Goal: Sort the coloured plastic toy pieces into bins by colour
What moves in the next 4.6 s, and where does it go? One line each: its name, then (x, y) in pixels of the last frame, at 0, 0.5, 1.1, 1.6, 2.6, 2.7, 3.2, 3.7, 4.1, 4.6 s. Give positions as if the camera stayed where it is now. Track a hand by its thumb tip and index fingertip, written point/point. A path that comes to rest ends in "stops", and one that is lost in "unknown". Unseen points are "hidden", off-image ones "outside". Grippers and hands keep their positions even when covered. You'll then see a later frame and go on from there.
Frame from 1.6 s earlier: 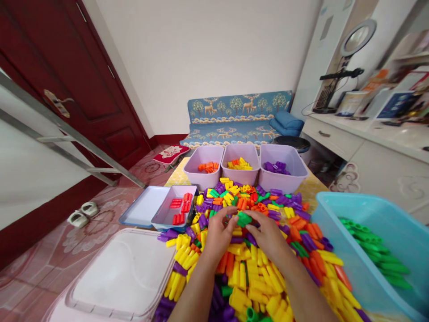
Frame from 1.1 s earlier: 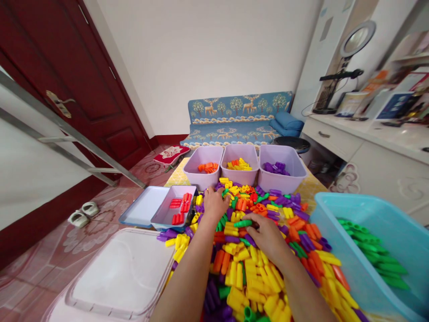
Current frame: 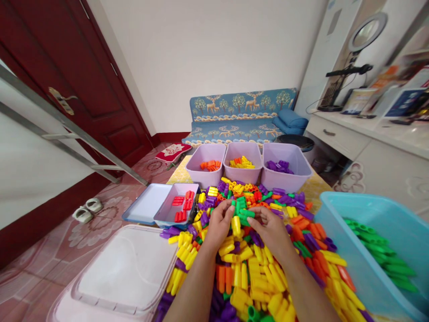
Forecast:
green plastic toy piece: (246, 216) (254, 218) (251, 226) (250, 225) (251, 213) stops
green plastic toy piece: hidden (231, 223) (233, 220) (225, 205) (233, 216) (233, 216) hidden hidden hidden hidden
purple plastic toy piece: hidden hidden hidden hidden (251, 235) (248, 230) (249, 221) (246, 220) (280, 182) hidden
left hand: (234, 207)/(237, 204) (220, 205)/(223, 202) (233, 227)/(239, 208) (230, 206)/(229, 202) (230, 211)/(230, 215) (231, 223)/(231, 220) (230, 216)/(231, 212) (245, 224)/(243, 211) (234, 214)/(237, 207) (238, 220)/(241, 211)
right hand: (249, 219)/(248, 212) (258, 218)/(256, 213) (255, 221)/(252, 218) (252, 220)/(251, 216) (254, 240)/(246, 229) (255, 231)/(247, 224) (251, 219)/(248, 211) (244, 226)/(243, 217) (281, 179)/(287, 174) (260, 214)/(249, 204)

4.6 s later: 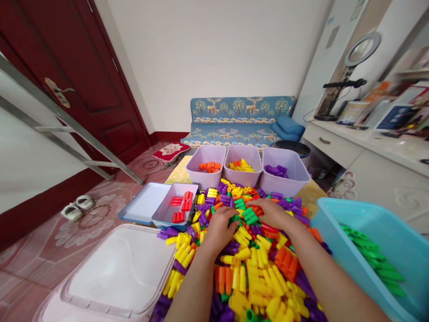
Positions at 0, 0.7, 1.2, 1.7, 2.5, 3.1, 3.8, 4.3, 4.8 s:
orange plastic toy piece: (256, 210) (245, 214) (251, 211) (237, 164) stops
yellow plastic toy piece: hidden hidden hidden hidden hidden (240, 200) (239, 217) (244, 214) (250, 223)
left hand: (237, 223)/(241, 214) (243, 219)/(242, 206) (237, 213)/(239, 208) (235, 215)/(239, 213) (231, 212)/(235, 211) (230, 213)/(234, 208) (240, 221)/(242, 209) (238, 215)/(239, 222) (234, 213)/(235, 203)
right hand: (259, 217)/(249, 207) (245, 221)/(244, 207) (252, 212)/(248, 204) (244, 193)/(237, 184) (235, 193)/(224, 185) (245, 205)/(240, 206) (244, 223)/(241, 209) (246, 219)/(243, 212) (250, 220)/(249, 215)

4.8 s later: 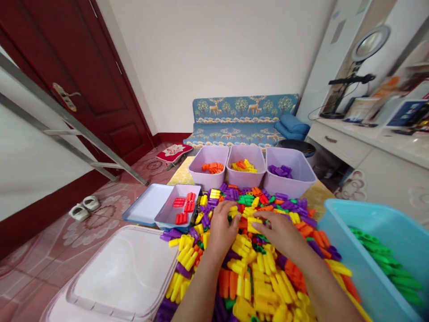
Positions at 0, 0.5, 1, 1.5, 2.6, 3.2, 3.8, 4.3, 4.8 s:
orange plastic toy piece: (241, 165) hidden hidden hidden hidden hidden (243, 158) (243, 222) (228, 221)
left hand: (238, 215)/(239, 205) (243, 157)/(247, 154) (250, 155)/(249, 153) (251, 159)/(249, 160) (239, 170)/(238, 174) (239, 169)/(236, 175) (239, 169)/(240, 169) (246, 224)/(244, 215) (226, 221)/(224, 216)
right hand: (254, 222)/(253, 217) (249, 177)/(247, 170) (242, 165)/(243, 163) (239, 166)/(241, 166) (237, 172)/(237, 172) (237, 168)/(238, 169) (243, 160)/(244, 160) (249, 224)/(244, 214) (248, 228)/(244, 223)

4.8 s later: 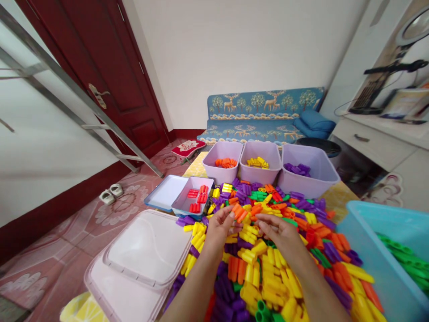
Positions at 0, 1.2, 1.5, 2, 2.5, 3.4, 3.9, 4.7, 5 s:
orange plastic toy piece: (239, 213) (254, 210) (249, 208) (247, 205) (249, 206) (249, 207) (249, 207) (249, 203) (233, 179)
left hand: (238, 213)/(235, 208) (253, 219)/(256, 200) (251, 210)/(254, 204) (244, 200)/(241, 197) (246, 201)/(245, 199) (247, 201)/(245, 200) (246, 201)/(244, 200) (249, 204)/(244, 197) (233, 180)/(226, 172)
right hand: (259, 221)/(255, 217) (266, 219)/(253, 200) (259, 216)/(255, 201) (256, 216)/(254, 199) (256, 220)/(249, 206) (256, 218)/(249, 205) (256, 218)/(249, 206) (257, 216)/(253, 200) (259, 213)/(257, 200)

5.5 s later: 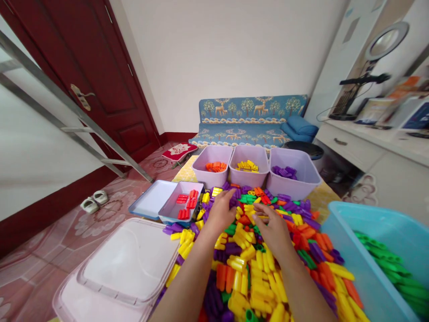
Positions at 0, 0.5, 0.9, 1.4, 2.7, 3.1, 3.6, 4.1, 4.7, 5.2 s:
purple plastic toy piece: hidden (236, 209) (244, 212) (265, 211) hidden hidden hidden hidden hidden hidden
purple plastic toy piece: hidden hidden hidden hidden hidden (263, 207) (253, 214) (252, 215) (250, 214) (285, 166)
left hand: (233, 207)/(236, 189) (229, 214)/(239, 205) (245, 210)/(243, 203) (243, 211)/(246, 211) (234, 209)/(238, 201) (238, 218)/(247, 211) (240, 221)/(247, 206) (243, 213)/(246, 205) (246, 208)/(246, 208) (246, 210)/(248, 209)
right hand: (255, 215)/(253, 205) (252, 222)/(251, 207) (248, 217)/(247, 204) (269, 207)/(270, 203) (241, 205)/(250, 214) (260, 206)/(259, 203) (255, 221)/(246, 207) (252, 219)/(248, 207) (249, 217)/(247, 209) (284, 200)/(285, 188)

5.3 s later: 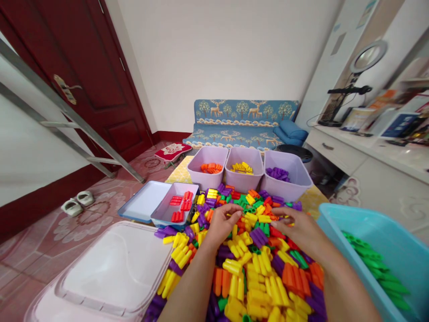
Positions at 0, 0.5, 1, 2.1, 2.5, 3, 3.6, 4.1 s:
yellow plastic toy piece: (265, 218) (263, 218) (253, 216) (252, 219) (257, 221) (253, 221) (255, 175) hidden
left hand: (242, 213)/(244, 212) (240, 216)/(245, 214) (240, 223)/(245, 210) (242, 227)/(250, 207) (239, 221)/(244, 203) (243, 225)/(243, 200) (244, 224)/(248, 214) (245, 235)/(251, 216)
right hand: (272, 221)/(270, 212) (273, 222)/(256, 208) (266, 220)/(248, 210) (245, 220)/(243, 215) (248, 217)/(246, 205) (245, 218)/(245, 216) (264, 191)/(266, 175) (264, 232)/(249, 211)

